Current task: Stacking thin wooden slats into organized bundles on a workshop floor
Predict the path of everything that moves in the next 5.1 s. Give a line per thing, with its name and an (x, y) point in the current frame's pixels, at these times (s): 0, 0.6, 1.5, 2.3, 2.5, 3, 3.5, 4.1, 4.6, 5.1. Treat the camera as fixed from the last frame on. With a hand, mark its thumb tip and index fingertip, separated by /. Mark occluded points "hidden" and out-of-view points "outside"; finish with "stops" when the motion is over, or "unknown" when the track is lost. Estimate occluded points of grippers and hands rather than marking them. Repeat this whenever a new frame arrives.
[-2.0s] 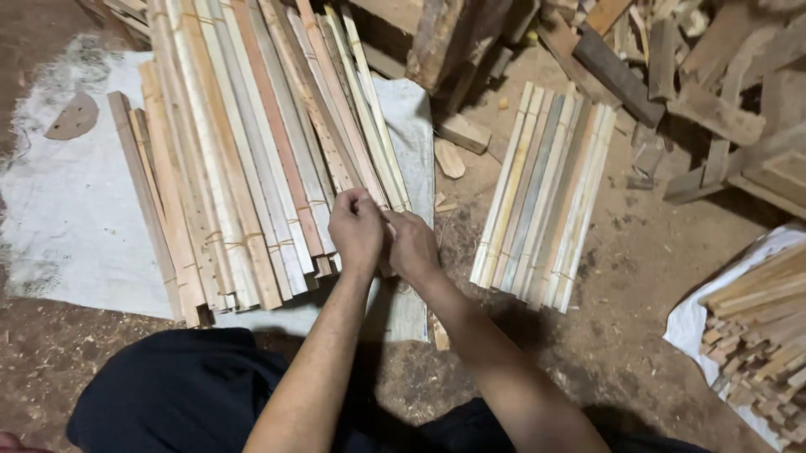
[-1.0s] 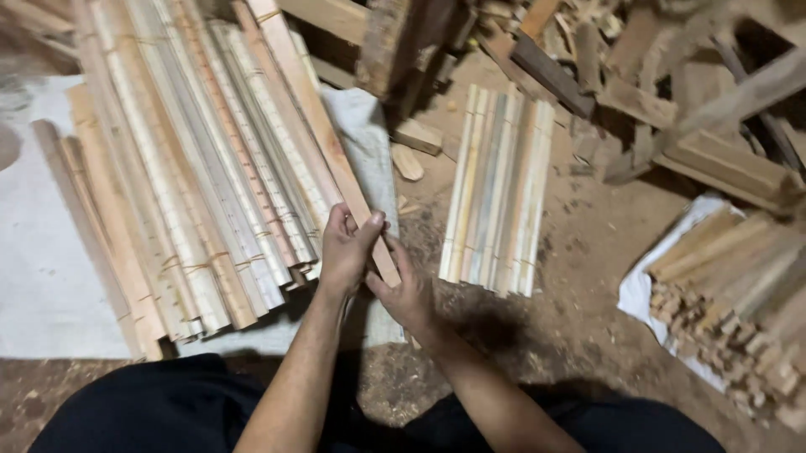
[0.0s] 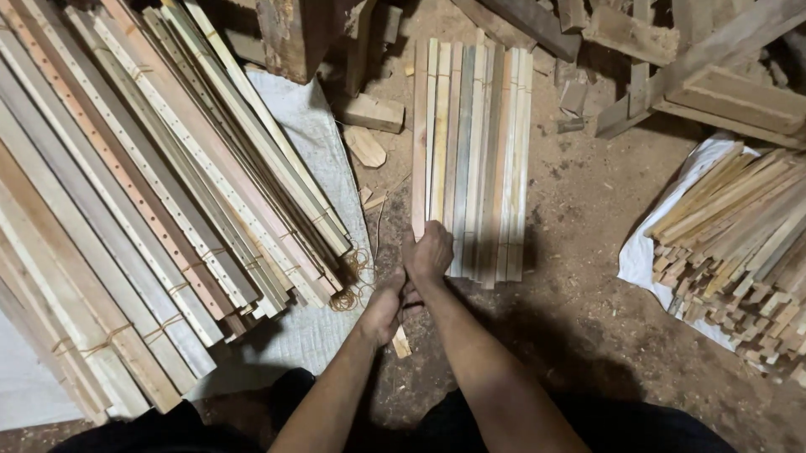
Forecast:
dusty pink slat bundle: (246, 151) (246, 151) (250, 124) (359, 209) (421, 195) (473, 154) (473, 149) (478, 159) stops
light pink drilled slat bundle: hidden hidden hidden (236, 148) (236, 148) (236, 148) (236, 148) (236, 148) (223, 145) (215, 158)
left hand: (400, 269)/(414, 273) (398, 262)/(410, 270) (283, 216)/(281, 212) (406, 282)/(381, 257) (446, 298)/(429, 274) (468, 296)/(458, 280) (464, 283)/(457, 273) (364, 239)/(374, 240) (272, 235)/(279, 230) (303, 233)/(295, 226)
right hand: (407, 229)/(423, 231) (407, 229)/(428, 221) (309, 242)/(301, 227) (414, 336)/(420, 316) (433, 321)/(438, 303) (463, 244)/(471, 242) (462, 244)/(476, 228) (382, 245)/(377, 236) (314, 251)/(317, 240) (344, 296)/(345, 281)

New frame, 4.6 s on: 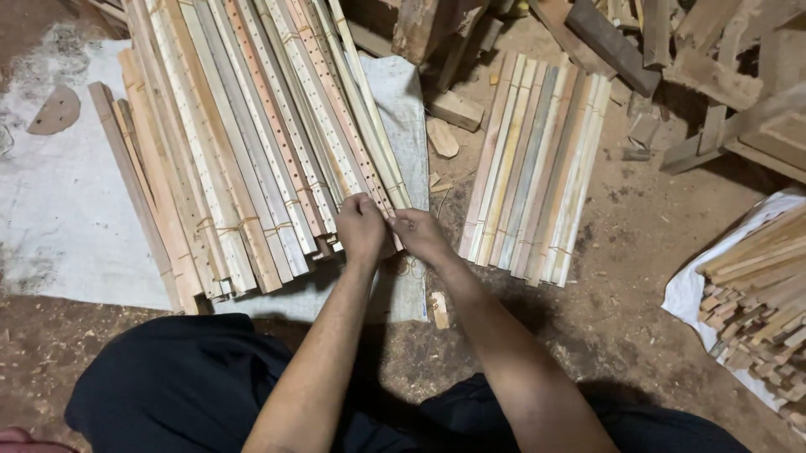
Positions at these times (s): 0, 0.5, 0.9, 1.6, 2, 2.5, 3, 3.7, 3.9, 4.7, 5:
light pink drilled slat bundle: (345, 120) (342, 126) (510, 152) (535, 172) stops
cream drilled slat bundle: (321, 120) (321, 120) (321, 120) (321, 120) (321, 120) (321, 120) (336, 116) (358, 123) (449, 130) (524, 175) (523, 171)
left hand: (366, 201)/(369, 200) (394, 203)/(386, 197) (485, 264)/(477, 247) (515, 292)/(502, 283) (521, 284)/(506, 277) (493, 267)/(493, 266) (381, 199)/(387, 201) (392, 192)/(382, 183) (460, 220)/(454, 205) (500, 282)/(500, 281) (511, 284)/(511, 276)
right hand: (393, 225)/(395, 217) (413, 268)/(416, 255) (477, 260)/(476, 264) (515, 237)/(528, 234) (511, 236)/(527, 229) (504, 230)/(517, 226) (384, 246)/(391, 225) (406, 272)/(417, 254) (440, 266)/(451, 248) (505, 241)/(518, 241) (502, 239)/(520, 240)

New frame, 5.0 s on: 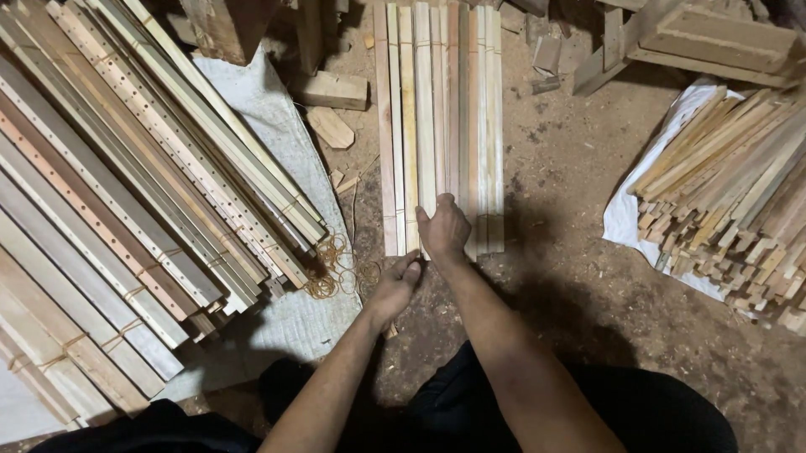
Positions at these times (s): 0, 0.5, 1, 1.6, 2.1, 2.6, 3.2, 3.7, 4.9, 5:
orange-tan slat bundle: (183, 148) (183, 148) (160, 131) (181, 161) (321, 109) (413, 137) (416, 126) (416, 135) stops
grey slat bundle: hidden hidden hidden hidden hidden hidden hidden hidden (7, 168) (56, 164)
left hand: (422, 270)/(426, 257) (376, 239)/(384, 235) (221, 213)/(217, 196) (217, 214)/(210, 207) (357, 247)/(347, 226) (407, 269)/(420, 281) (413, 257)/(417, 255) (373, 231)/(383, 233) (177, 214)/(169, 207) (192, 212)/(173, 206)
right hand: (418, 210)/(438, 206) (405, 205)/(417, 204) (275, 252)/(258, 232) (294, 271)/(276, 256) (357, 275)/(361, 272) (411, 223)/(418, 224) (418, 208)/(420, 206) (406, 206)/(406, 203) (221, 257)/(223, 252) (247, 278)/(254, 265)

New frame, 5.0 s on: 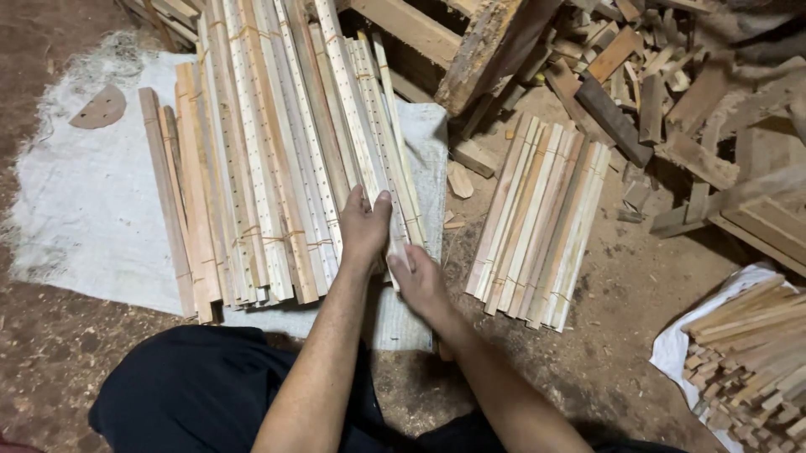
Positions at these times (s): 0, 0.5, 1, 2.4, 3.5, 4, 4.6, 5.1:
grey slat bundle: (360, 136) (482, 178) (503, 205) (512, 194) stops
pale grey-white slat bundle: hidden hidden hidden (381, 134) (439, 140) (504, 206) (505, 201) (506, 196)
left hand: (383, 197)/(357, 190) (470, 276)/(467, 263) (478, 294)/(482, 310) (401, 210)/(410, 209) (434, 229)/(429, 210) (455, 308)/(458, 323) (474, 295)/(478, 296) (473, 290)/(479, 293)
right hand: (392, 259)/(394, 253) (443, 306)/(459, 295) (481, 268)/(491, 277) (412, 233)/(409, 225) (416, 283)/(428, 257) (476, 286)/(480, 278) (479, 267)/(486, 278) (478, 262)/(492, 267)

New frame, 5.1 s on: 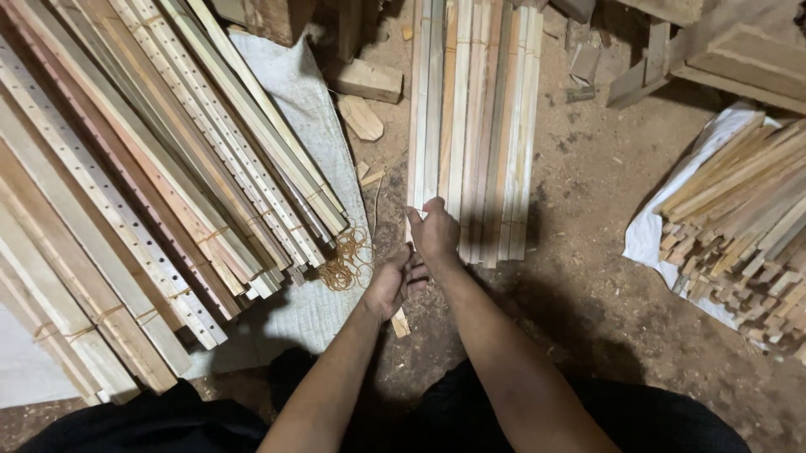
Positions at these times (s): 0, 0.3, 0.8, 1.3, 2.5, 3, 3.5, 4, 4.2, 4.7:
grey-brown slat bundle: (161, 145) (161, 145) (161, 145) (142, 123) (477, 129) (486, 132) stops
white slat bundle: (107, 195) (107, 195) (107, 195) (107, 195) (107, 195) (107, 195) (107, 195) (138, 137) (218, 124) (442, 132)
left hand: (404, 248)/(416, 245) (399, 239)/(414, 250) (207, 205)/(224, 195) (199, 214)/(193, 205) (443, 270)/(438, 256) (390, 231)/(397, 231) (105, 209)/(108, 195) (162, 185)/(149, 179) (260, 201)/(258, 197) (418, 263)/(417, 258)
right hand: (406, 211)/(424, 212) (406, 212)/(428, 208) (270, 224)/(257, 218) (242, 233)/(246, 225) (460, 214)/(476, 207) (425, 201)/(434, 195) (200, 270)/(195, 253) (247, 275)/(244, 265) (293, 290)/(314, 252) (422, 243)/(428, 234)

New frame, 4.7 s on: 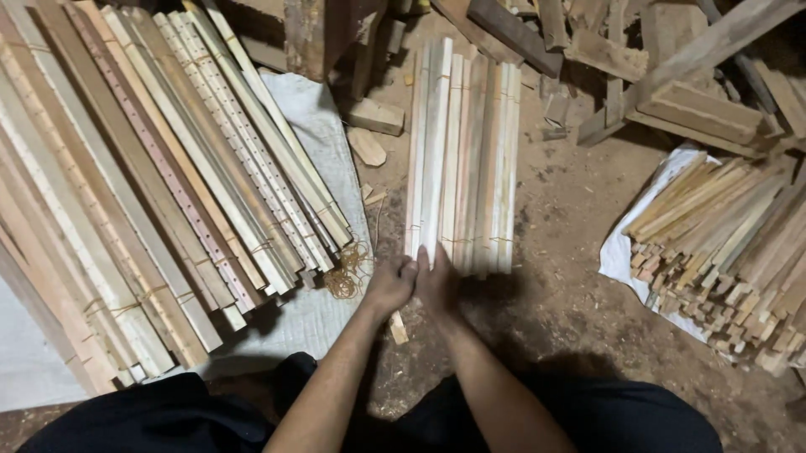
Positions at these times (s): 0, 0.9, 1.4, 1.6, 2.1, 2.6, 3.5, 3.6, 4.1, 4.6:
white slat bundle: (436, 154) (460, 154) (453, 157) stops
pale beige slat bundle: (201, 157) (201, 157) (201, 157) (190, 143) (190, 146) (256, 144) (454, 172) (454, 165) (457, 158) (457, 158)
mauve drilled slat bundle: (170, 176) (170, 176) (170, 176) (170, 176) (170, 176) (170, 176) (170, 176) (170, 176) (170, 176) (154, 140)
left hand: (416, 267)/(415, 265) (425, 264)/(427, 265) (257, 195)/(265, 192) (226, 204)/(233, 204) (230, 202)/(231, 201) (282, 209)/(282, 205) (422, 267)/(423, 269) (419, 263)/(421, 265) (343, 214)/(350, 214) (186, 204)/(190, 201)
right hand: (419, 249)/(425, 243) (449, 225)/(469, 213) (288, 260)/(295, 247) (276, 266)/(292, 262) (296, 271)/(292, 267) (334, 321)/(332, 289) (435, 220)/(445, 219) (437, 215)/(448, 213) (373, 211)/(370, 206) (262, 246)/(258, 250)

